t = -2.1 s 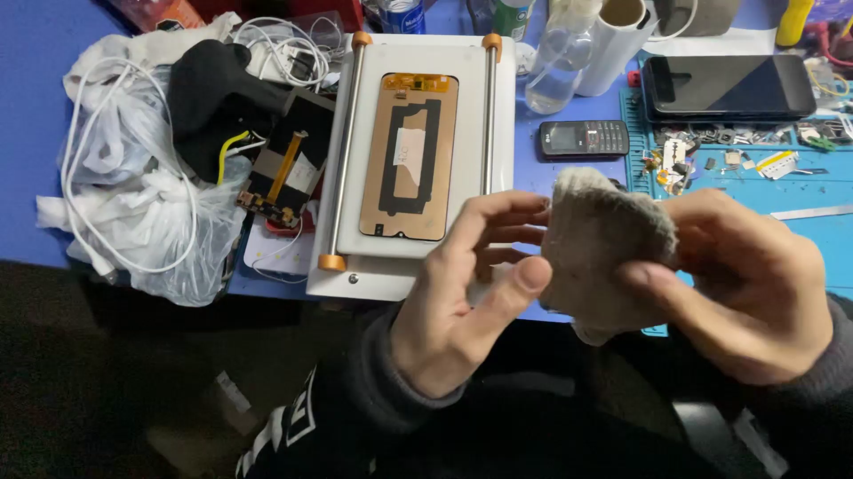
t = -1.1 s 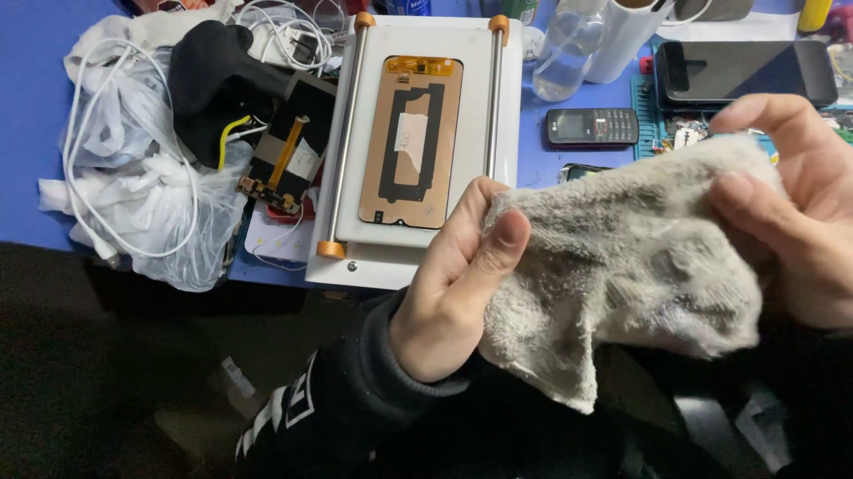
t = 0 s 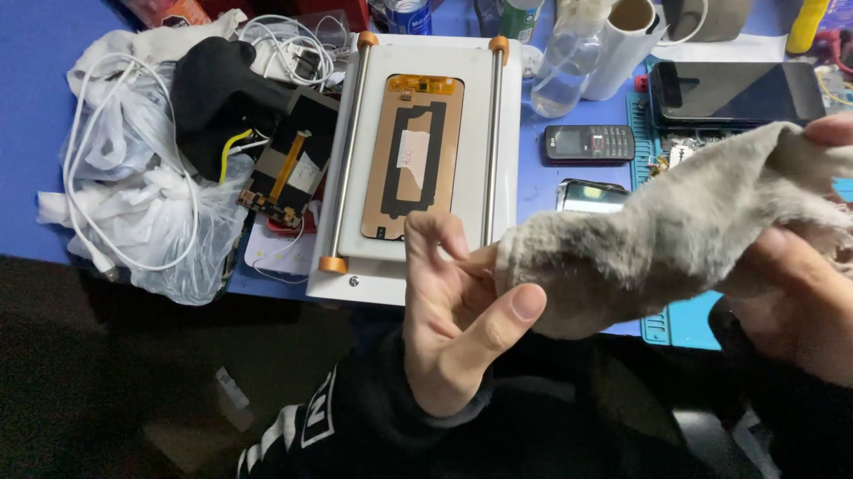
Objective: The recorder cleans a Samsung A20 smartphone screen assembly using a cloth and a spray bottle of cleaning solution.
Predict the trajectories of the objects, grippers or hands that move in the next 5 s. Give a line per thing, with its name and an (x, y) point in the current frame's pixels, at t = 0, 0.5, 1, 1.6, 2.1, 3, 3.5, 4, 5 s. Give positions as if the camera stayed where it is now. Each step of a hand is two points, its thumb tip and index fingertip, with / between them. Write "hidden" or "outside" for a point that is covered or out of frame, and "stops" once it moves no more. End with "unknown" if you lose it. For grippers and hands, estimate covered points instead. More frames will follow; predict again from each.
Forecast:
grey cleaning cloth: (673, 233) (658, 257) (660, 396) (643, 374) (566, 302) (659, 312) (579, 370) (554, 346) (556, 322)
clear spray bottle: (568, 61) (568, 61) (568, 61) (568, 61) (597, 28) (725, 419) (765, 232) (576, 54) (574, 55)
left hand: (530, 294)/(474, 235) (526, 282)/(549, 236) (602, 357)/(587, 318) (611, 360)/(623, 350) (546, 280)/(563, 226) (645, 268)/(693, 255) (540, 335)/(584, 287) (508, 319)/(551, 290) (538, 311)/(534, 239)

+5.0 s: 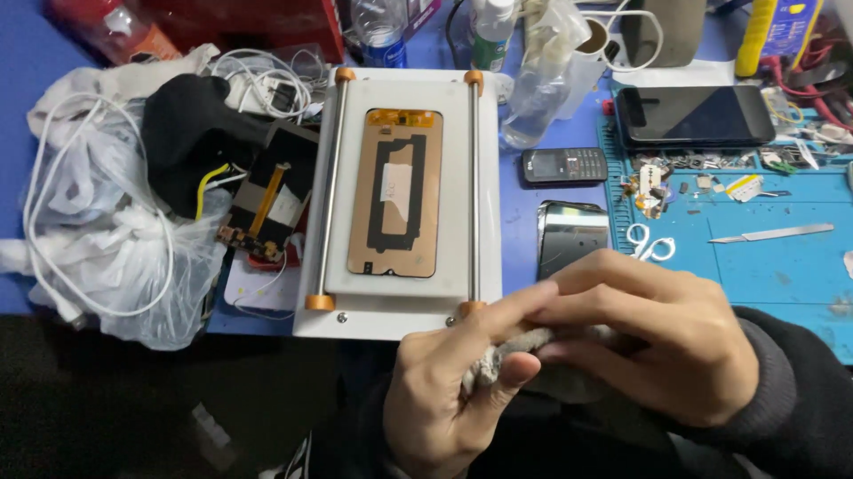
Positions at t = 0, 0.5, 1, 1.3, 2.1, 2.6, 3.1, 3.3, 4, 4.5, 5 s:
grey cleaning cloth: (553, 362) (585, 407) (498, 196) (468, 124) (447, 159) (441, 162) (449, 162) (448, 154) (438, 156) (440, 221) (461, 243)
left hand: (537, 359)/(528, 277) (537, 388)/(546, 358) (382, 282)/(382, 266) (349, 236)/(335, 209) (341, 243)/(349, 202) (369, 255)/(360, 207) (378, 254)/(360, 207) (376, 255)/(361, 208) (349, 228)/(356, 186) (345, 227)/(349, 191) (342, 229)/(350, 192)
right hand: (558, 358)/(537, 313) (547, 414)/(581, 396) unknown

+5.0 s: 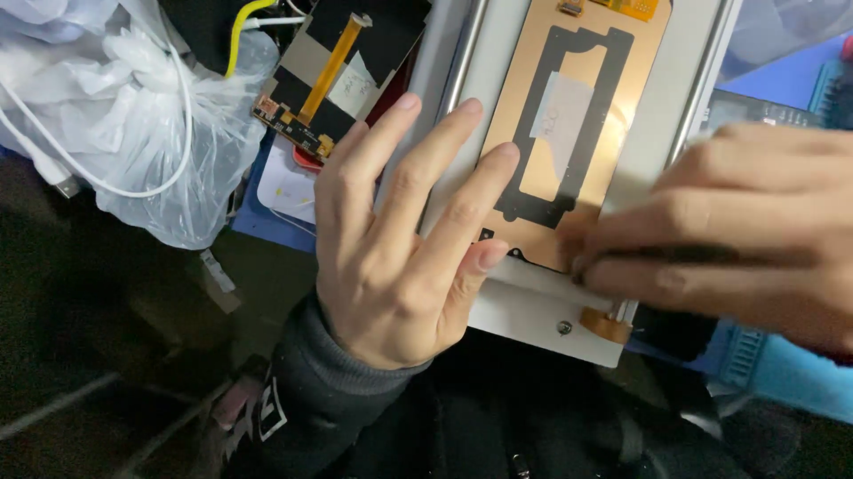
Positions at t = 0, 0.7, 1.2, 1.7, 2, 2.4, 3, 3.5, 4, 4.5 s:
grey cleaning cloth: (626, 255) (603, 257) (599, 255) (604, 257) (669, 253) (625, 272) (592, 259) (586, 268) (590, 261) (596, 269)
left hand: (501, 235)/(504, 145) (492, 231)/(499, 146) (494, 230)/(498, 151) (489, 232)/(498, 152) (497, 232)/(501, 152) (490, 227)/(494, 152) (446, 239)/(483, 183) (445, 211)/(477, 188) (454, 218)/(483, 192) (446, 241)/(480, 194)
right hand: (668, 232)/(620, 224) (649, 292)/(573, 259) (647, 285)/(573, 263) (650, 284)/(582, 264) (662, 261)/(624, 237) (633, 314)/(580, 269) (617, 305)/(540, 246) (588, 278)/(526, 249) (593, 274)/(528, 247) (602, 279)/(529, 255)

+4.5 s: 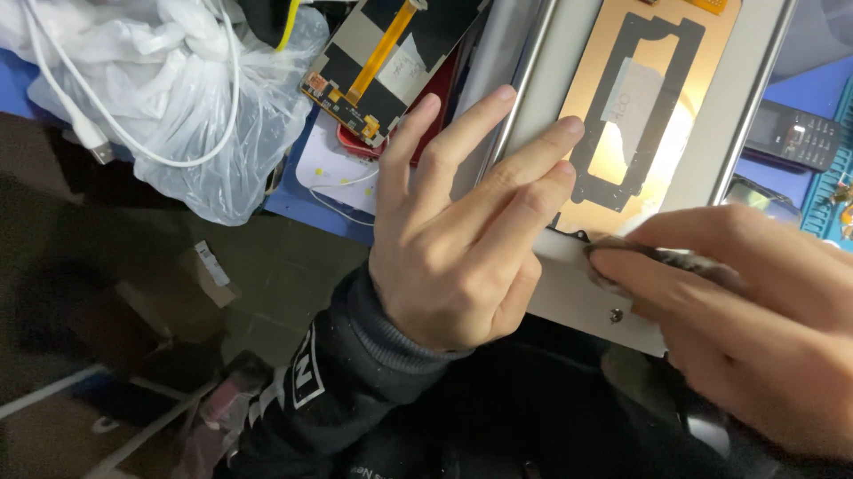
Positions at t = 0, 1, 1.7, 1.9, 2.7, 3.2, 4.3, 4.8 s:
grey cleaning cloth: (660, 263) (628, 259) (600, 241) (577, 233) (584, 231) (685, 277) (662, 264) (711, 173)
left hand: (515, 224)/(553, 179) (526, 203)/(550, 181) (542, 192)/(552, 141) (540, 194)/(546, 149) (516, 191)/(546, 155) (507, 200)/(561, 145) (553, 252)/(607, 204) (605, 239)/(603, 244)
right hand: (660, 275)/(592, 245) (677, 322)/(579, 243) (610, 302)/(549, 225) (616, 302)/(548, 222) (625, 291)/(551, 220) (696, 309)/(632, 261) (685, 292)/(658, 265) (703, 264)/(645, 221)

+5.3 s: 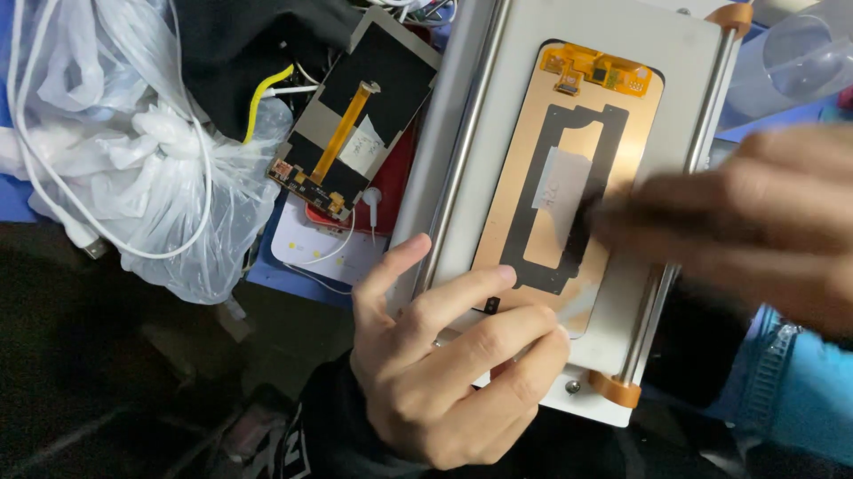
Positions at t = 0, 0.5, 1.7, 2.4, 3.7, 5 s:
grey cleaning cloth: (653, 220) (658, 216) (601, 340) (563, 301) (575, 104) (559, 233)
left hand: (544, 353)/(554, 340) (544, 344)/(556, 338) (471, 335)/(509, 309) (451, 319)/(464, 302) (442, 331)/(454, 297) (450, 329)/(479, 313)
right hand: (671, 258)/(602, 237) (671, 208)/(632, 200) (664, 344)/(580, 322) (626, 350)/(534, 296) (629, 205)/(524, 164) (575, 258)/(548, 228)

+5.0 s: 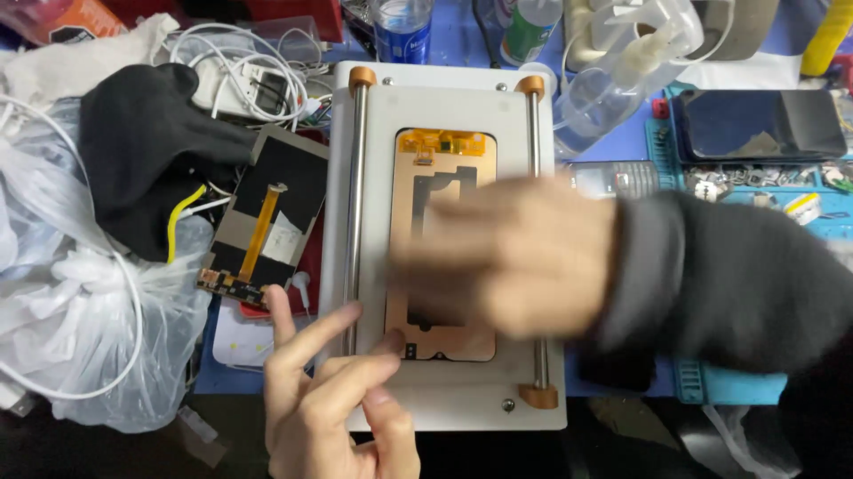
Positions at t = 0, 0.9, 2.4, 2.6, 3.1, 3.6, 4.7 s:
grey cleaning cloth: (426, 273) (416, 230) (421, 188) (399, 340) (424, 309) (437, 321) (521, 166)
left hand: (369, 375)/(379, 352) (365, 376)/(372, 351) (364, 371)/(363, 349) (364, 368)/(355, 349) (359, 374)/(369, 329) (364, 371)/(364, 330) (461, 369)/(472, 317)
right hand: (444, 288)/(417, 271) (444, 288)/(399, 270) (453, 252)/(404, 228) (451, 343)/(399, 322) (474, 356)/(399, 337) (519, 365)/(431, 334) (531, 185)/(491, 162)

